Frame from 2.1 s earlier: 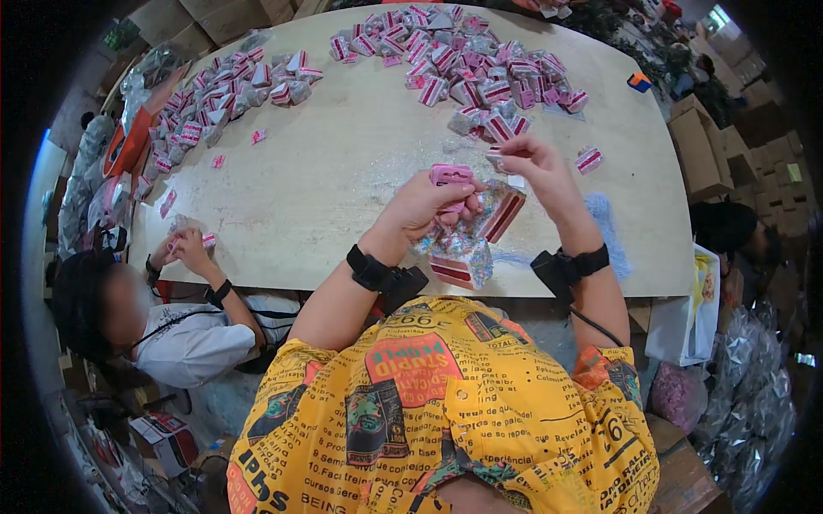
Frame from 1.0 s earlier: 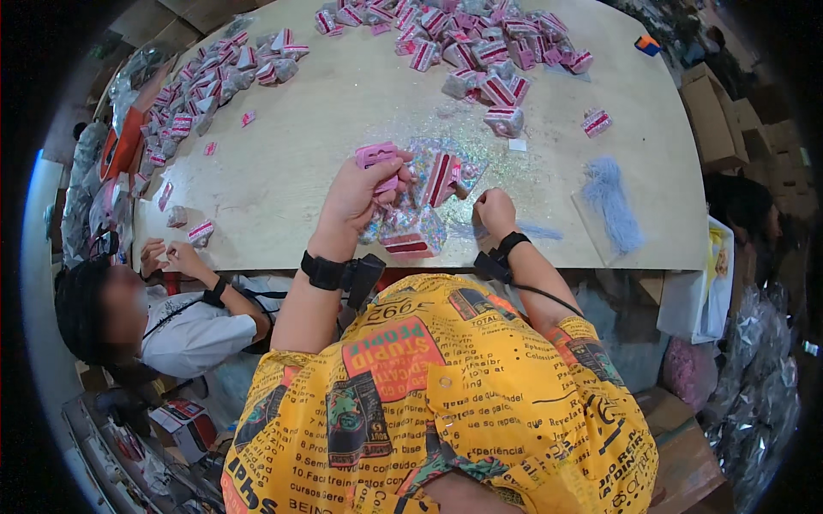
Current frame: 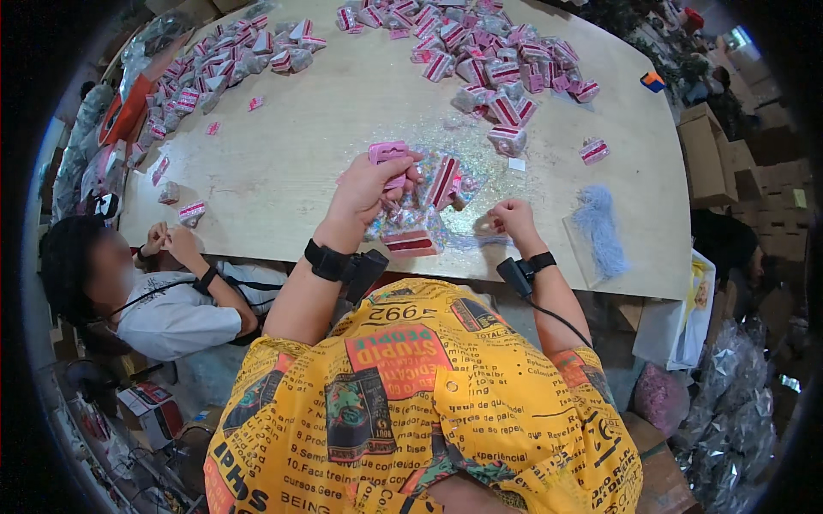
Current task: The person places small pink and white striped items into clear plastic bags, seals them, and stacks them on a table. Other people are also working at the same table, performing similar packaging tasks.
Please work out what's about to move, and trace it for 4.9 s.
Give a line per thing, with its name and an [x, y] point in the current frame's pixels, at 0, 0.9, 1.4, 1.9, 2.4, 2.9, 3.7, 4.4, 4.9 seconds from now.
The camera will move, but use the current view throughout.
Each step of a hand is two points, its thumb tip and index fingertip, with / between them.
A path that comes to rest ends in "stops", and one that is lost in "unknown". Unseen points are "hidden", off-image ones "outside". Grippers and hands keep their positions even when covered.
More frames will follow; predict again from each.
bunch of glittery packets with pink tags: [414, 200] [439, 214] [440, 218] [437, 219] [438, 220] [439, 221] [410, 210] [384, 211] [382, 210]
thin light blue string: [489, 221] [463, 180] [464, 174] [454, 170] hidden hidden hidden hidden hidden
left hand: [409, 159]/[419, 159] [453, 170]/[455, 174] [457, 172]/[460, 176] [453, 173]/[457, 175] [454, 176]/[456, 178] [457, 179]/[459, 181] [450, 183]/[466, 162] [437, 197]/[439, 187] [415, 197]/[416, 187]
right hand: [493, 210]/[492, 214] [468, 182]/[471, 173] [474, 176]/[478, 172] [463, 177]/[465, 170] [459, 181]/[460, 176] [464, 182]/[467, 178] [455, 179]/[456, 171] [426, 190]/[430, 186] [421, 174]/[423, 179]

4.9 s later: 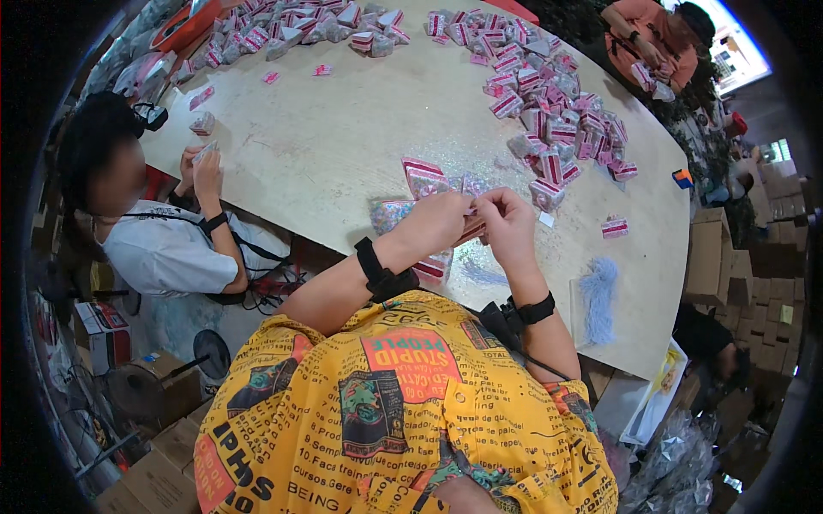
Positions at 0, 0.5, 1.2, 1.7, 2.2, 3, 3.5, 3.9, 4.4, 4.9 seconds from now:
bunch of glittery packets with pink tags: [428, 221] [429, 222] [452, 250] [457, 250] [441, 236] [428, 229] [428, 207] [410, 213] [427, 214] [433, 210]
thin light blue string: hidden hidden hidden hidden hidden hidden [459, 189] [418, 173] [442, 183] [454, 176]
left hand: [462, 220]/[464, 211] [466, 217]/[469, 211] [478, 219]/[482, 223] [486, 224]/[490, 226] [477, 218]/[485, 214] [458, 207]/[460, 200] [416, 172]/[422, 172] [408, 168]/[410, 172] [418, 173]/[417, 179] [446, 170]/[446, 175]
right hand: [478, 202]/[477, 207] [476, 213]/[480, 199] [483, 217]/[489, 206] [491, 217]/[496, 211] [487, 210]/[493, 198] [469, 186]/[469, 189] [481, 198]/[486, 198] [427, 172]/[430, 171] [467, 174]/[467, 175] [466, 176]/[469, 173]

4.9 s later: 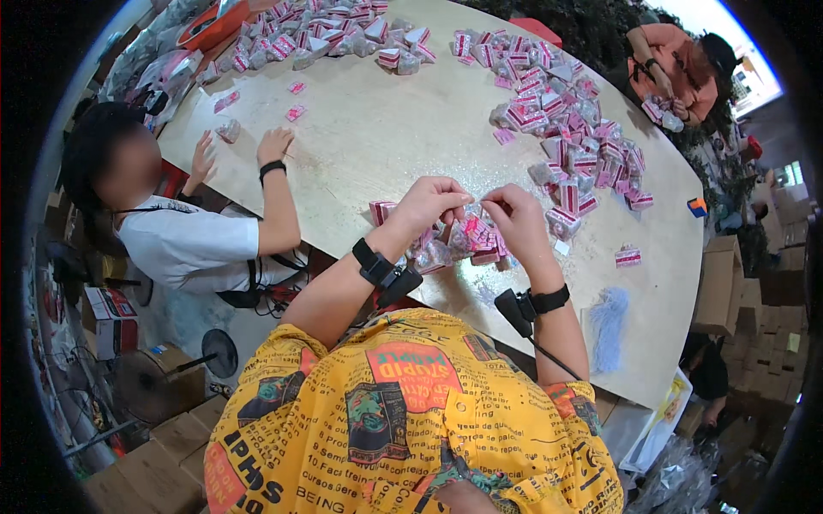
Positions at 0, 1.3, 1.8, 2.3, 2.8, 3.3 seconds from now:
thin light blue string: [475, 204] [468, 215] [458, 210] [456, 210] [454, 221] [427, 208]
left hand: [468, 198]/[467, 203] [444, 204]/[451, 205] [450, 205]/[455, 209] [451, 205]/[455, 212] [449, 220]/[452, 229] [416, 185]/[418, 186]
right hand: [487, 206]/[490, 203] [501, 225]/[497, 221] [469, 211]/[461, 211] [460, 221]/[457, 198] [459, 222]/[454, 215] [543, 185]/[535, 187]

